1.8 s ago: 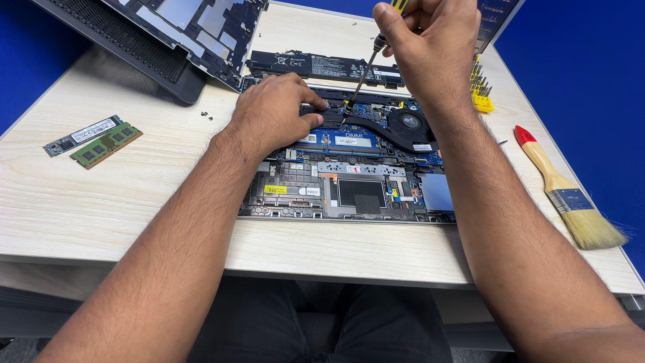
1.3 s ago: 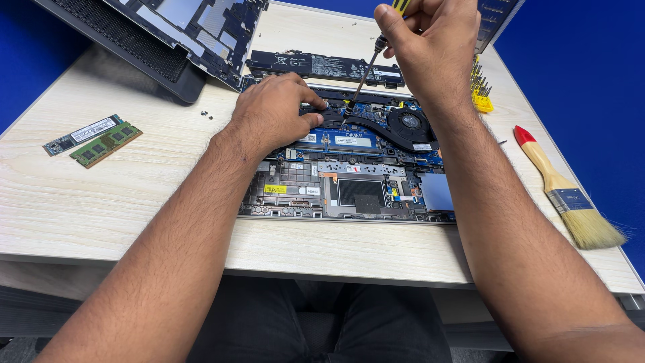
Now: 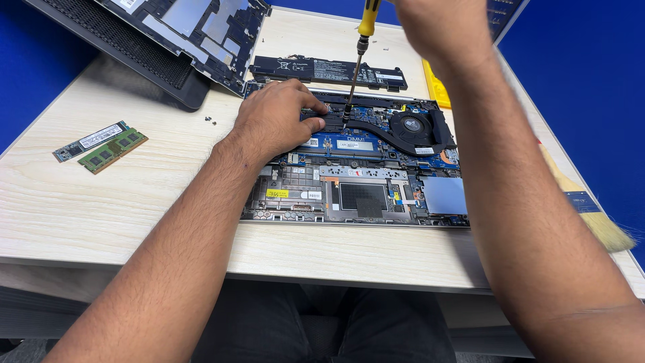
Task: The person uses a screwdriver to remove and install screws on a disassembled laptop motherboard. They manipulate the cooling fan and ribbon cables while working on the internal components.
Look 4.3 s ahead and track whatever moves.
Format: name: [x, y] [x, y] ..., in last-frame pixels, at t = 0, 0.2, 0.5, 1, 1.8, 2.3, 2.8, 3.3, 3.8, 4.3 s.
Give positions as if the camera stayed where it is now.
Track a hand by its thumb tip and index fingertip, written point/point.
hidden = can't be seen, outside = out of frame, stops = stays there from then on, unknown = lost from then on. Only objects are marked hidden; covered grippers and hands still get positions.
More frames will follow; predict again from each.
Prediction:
yellow and black screwdriver: [367, 28] [371, 33] [371, 33] [362, 31] [351, 36] [354, 44] [364, 45] [360, 36] [359, 41] [355, 21]
left hand: [323, 126]/[321, 115] [323, 128]/[320, 116] [324, 127]/[321, 115] [321, 128]/[320, 117] [315, 132]/[311, 124] [316, 134]/[313, 125] [317, 133]/[313, 125] [315, 128]/[314, 125] [298, 126]/[308, 122] [300, 118]/[307, 113]

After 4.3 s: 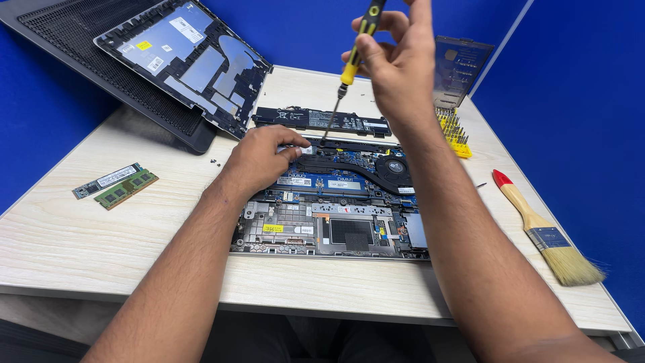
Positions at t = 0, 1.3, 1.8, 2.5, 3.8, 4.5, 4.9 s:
yellow and black screwdriver: [348, 77] [321, 84] [318, 84] [314, 84] [308, 83] [309, 86] [315, 86]
left hand: [300, 156]/[306, 151] [298, 159]/[297, 157] [298, 158]/[298, 155] [302, 155]/[304, 148] [302, 138]/[300, 132] [304, 151]/[301, 144] [299, 147]/[302, 141]
right hand: [366, 36]/outside [329, 43]/outside [322, 44]/outside [311, 30]/outside [311, 20]/outside [311, 30]/outside [311, 33]/outside

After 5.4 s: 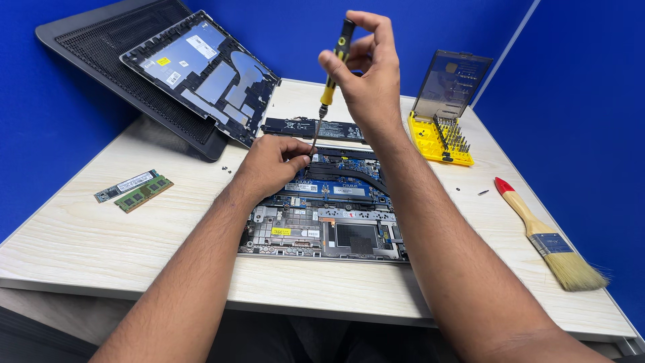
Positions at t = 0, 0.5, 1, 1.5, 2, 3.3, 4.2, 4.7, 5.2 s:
yellow and black screwdriver: [326, 98] [324, 98] [315, 97] [372, 93] [373, 91] [370, 97] [394, 89] [386, 95] [382, 97]
left hand: [307, 161]/[311, 153] [297, 160]/[311, 153] [296, 157]/[311, 151] [324, 173]/[324, 168] [307, 160]/[314, 157] [296, 157]/[307, 162] [296, 168]/[308, 167] [317, 169]/[324, 166] [321, 174]/[324, 168]
right hand: [324, 58]/[349, 17] [326, 61]/[343, 19] [319, 64]/[331, 13] [380, 60]/[401, 29] [387, 61]/[410, 29] [385, 68]/[414, 39] [411, 54]/[432, 41] [401, 60]/[420, 49] [395, 62]/[415, 47]

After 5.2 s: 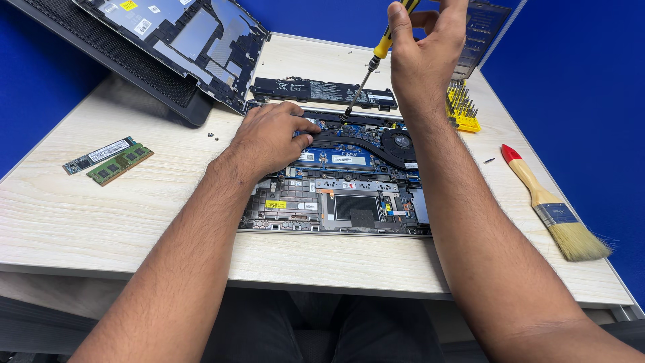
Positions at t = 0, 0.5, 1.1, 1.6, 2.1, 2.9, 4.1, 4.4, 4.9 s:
yellow and black screwdriver: [380, 51] [384, 46] [388, 54] hidden hidden [321, 40] [310, 37] [306, 34] [305, 39]
left hand: [311, 140]/[313, 134] [308, 141]/[304, 132] [302, 143]/[308, 136] [288, 134]/[286, 125] [289, 129]/[294, 119] [288, 128]/[293, 122] [283, 126]/[289, 120] stops
right hand: [397, 8]/outside [403, 1]/outside [412, 15]/[430, 16] unknown

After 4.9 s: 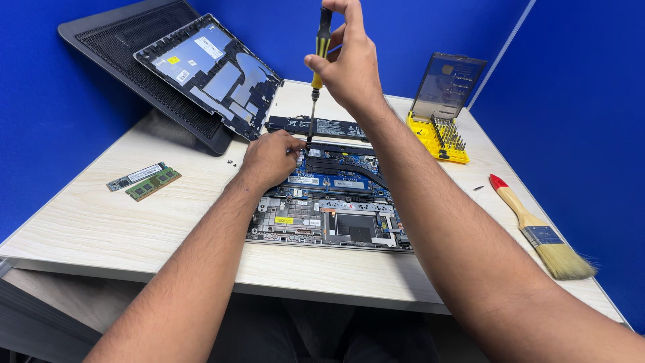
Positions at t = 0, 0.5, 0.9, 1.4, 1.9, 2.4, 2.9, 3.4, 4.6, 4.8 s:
yellow and black screwdriver: [316, 83] [318, 82] [316, 81] [314, 80] [314, 80] [317, 82] [313, 81] [315, 82] [382, 86] [383, 88]
left hand: [296, 155]/[302, 147] [297, 155]/[303, 149] [296, 155]/[303, 150] [295, 155]/[302, 150] [296, 156]/[302, 151] [295, 156]/[302, 150] [296, 155]/[302, 149] [296, 156]/[302, 150] [322, 175]/[310, 158] [321, 173]/[312, 158]
right hand: [310, 56]/[329, 7] [317, 40]/[333, 18] [314, 35]/[326, 16] [313, 32]/[324, 24] [312, 37]/[325, 25] [314, 38]/[329, 30] [310, 41]/[325, 24] [313, 46]/[327, 34] [395, 66]/[431, 27] [393, 65]/[424, 30]

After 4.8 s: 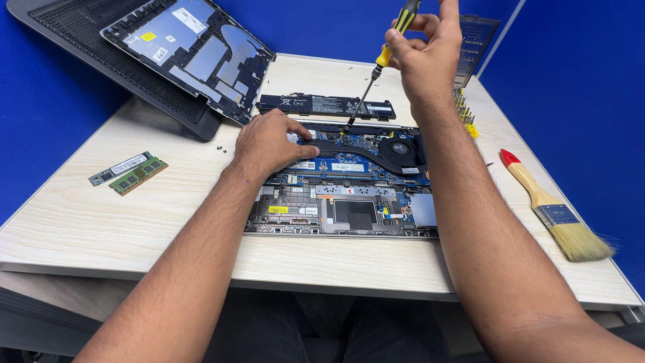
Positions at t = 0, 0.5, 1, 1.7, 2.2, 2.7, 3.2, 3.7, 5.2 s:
yellow and black screwdriver: [383, 59] [372, 59] [372, 61] [377, 61] [377, 61] [378, 62] [377, 63] [368, 62] [368, 62]
left hand: [317, 157]/[306, 141] [308, 149]/[306, 142] [309, 149]/[307, 142] [308, 149]/[306, 142] [302, 145]/[306, 141] stops
right hand: [394, 32]/outside [379, 31]/[400, 10] [379, 33]/[401, 10] [387, 35]/[414, 5] [388, 35]/[418, 2] [390, 34]/[418, 4] [389, 36]/[419, 3] [371, 35]/[396, 9] [369, 42]/[399, 2]

